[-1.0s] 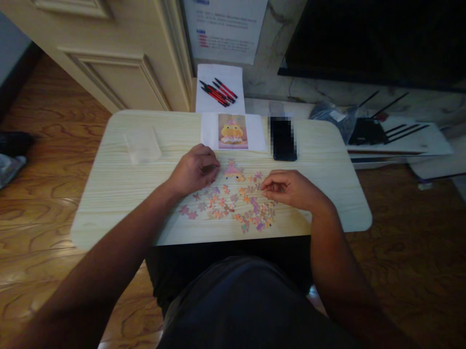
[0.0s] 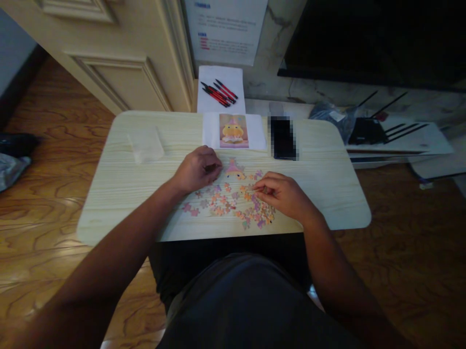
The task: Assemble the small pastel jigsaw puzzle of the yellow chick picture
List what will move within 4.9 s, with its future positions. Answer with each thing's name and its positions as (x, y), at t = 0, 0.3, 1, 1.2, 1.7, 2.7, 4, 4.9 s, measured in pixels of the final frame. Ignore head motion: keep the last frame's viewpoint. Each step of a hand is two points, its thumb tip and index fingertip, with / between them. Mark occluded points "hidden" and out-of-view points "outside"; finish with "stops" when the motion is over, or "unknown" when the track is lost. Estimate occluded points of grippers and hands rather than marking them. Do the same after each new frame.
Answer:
yellow puzzle piece with black eye: (270, 220) (270, 220) (270, 220) (270, 220) (270, 218) (274, 218) (243, 175) (236, 175)
left hand: (220, 168)/(221, 171) (220, 167)/(222, 171) (221, 168)/(223, 172) (221, 168)/(223, 172) (221, 169)/(223, 172) (221, 169)/(223, 172) (227, 171)/(229, 174) (235, 179)/(231, 179)
right hand: (255, 193)/(252, 192) (245, 189)/(242, 189) (248, 188)/(245, 187) (247, 188)/(245, 188) (271, 220)/(268, 219) (275, 220)/(277, 224) (241, 176)/(247, 173) (234, 180)/(241, 175)

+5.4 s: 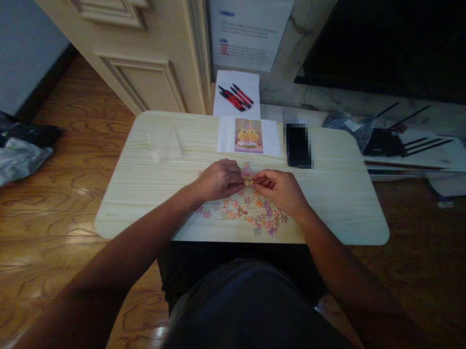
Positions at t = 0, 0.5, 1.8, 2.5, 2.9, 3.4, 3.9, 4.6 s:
left hand: (246, 185)/(240, 188) (246, 183)/(242, 187) (242, 180)/(238, 185) (243, 180)/(241, 185) (249, 186)/(247, 188) (242, 176)/(243, 179) (245, 183)/(245, 186) (243, 181)/(240, 187)
right hand: (250, 186)/(251, 184) (253, 186)/(253, 180) (262, 178)/(261, 177) (256, 185)/(253, 181) (253, 184)/(254, 181) (252, 182)/(252, 182) (248, 185)/(248, 181) (253, 182)/(251, 181)

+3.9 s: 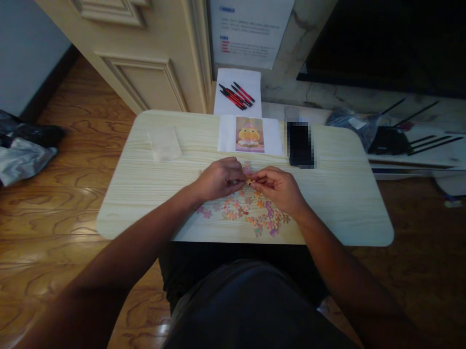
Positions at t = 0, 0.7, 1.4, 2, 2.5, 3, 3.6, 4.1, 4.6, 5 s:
yellow puzzle piece with black eye: (249, 182) (248, 180) (245, 184) (248, 192) stops
small yellow-orange puzzle piece: hidden hidden hidden (261, 198) (261, 198) (258, 196) (256, 175) (250, 177) stops
left hand: (246, 182)/(246, 186) (244, 181)/(241, 187) (242, 186)/(239, 191) (244, 191)/(241, 195) (244, 192)/(242, 195) (243, 190)/(241, 194) (245, 193)/(242, 197) (251, 186)/(246, 179) (250, 182)/(245, 181) (250, 181)/(249, 177)
right hand: (249, 185)/(249, 181) (254, 182)/(252, 181) (260, 181)/(257, 181) (283, 197)/(280, 199) (268, 201)/(264, 199) (260, 199)/(260, 197) (256, 180)/(254, 178) stops

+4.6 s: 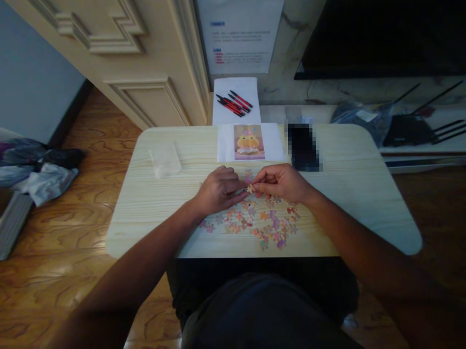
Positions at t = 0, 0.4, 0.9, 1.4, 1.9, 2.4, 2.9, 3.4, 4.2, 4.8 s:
small yellow-orange puzzle piece: (250, 188) (252, 187) (259, 180) (254, 186) (251, 192) (249, 190) (250, 191) stops
right hand: (251, 190)/(253, 187) (253, 189)/(251, 185) (259, 180)/(256, 179) (256, 186)/(254, 187) (256, 191)/(257, 192) (255, 189)/(258, 192) (255, 189)/(257, 191) (256, 188)/(256, 190) (254, 196)/(252, 186) (269, 217)/(265, 212)

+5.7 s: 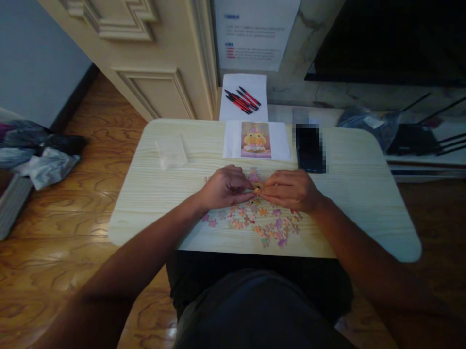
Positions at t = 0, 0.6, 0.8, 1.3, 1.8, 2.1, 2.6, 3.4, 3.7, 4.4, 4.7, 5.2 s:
left hand: (258, 197)/(251, 196) (253, 193)/(249, 195) (252, 191)/(248, 195) (251, 191)/(241, 198) (252, 191)/(243, 198) (252, 191)/(243, 197) (253, 190)/(243, 197) (253, 191)/(253, 189) (253, 192)/(250, 193) (251, 184)/(254, 182) (248, 185)/(254, 174) (248, 187)/(256, 173)
right hand: (261, 197)/(258, 199) (259, 195)/(258, 199) (258, 195)/(257, 200) (256, 194)/(256, 199) (260, 185)/(257, 188) (259, 183)/(254, 182) (258, 183)/(255, 183) (255, 185)/(255, 183) (255, 185)/(255, 183) (255, 182)/(256, 182) (258, 184)/(254, 170) (256, 190)/(251, 169)

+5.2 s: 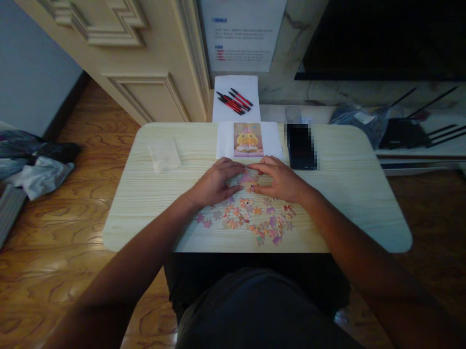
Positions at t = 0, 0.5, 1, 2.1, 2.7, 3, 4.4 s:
yellow puzzle piece with black eye: (247, 203) (247, 203) (248, 202) (256, 178) (258, 181) (259, 181) (245, 185)
left hand: (242, 187)/(249, 173) (233, 176)/(240, 173) (231, 175)/(234, 178) (237, 178)/(239, 182) (236, 177)/(238, 181) (236, 178)/(239, 181) (241, 188)/(239, 193)
right hand: (251, 189)/(245, 169) (257, 179)/(257, 178) (251, 206)/(251, 202) (256, 183)/(251, 177) (255, 179)/(255, 176) (255, 180)/(257, 175) (247, 187)/(247, 184)

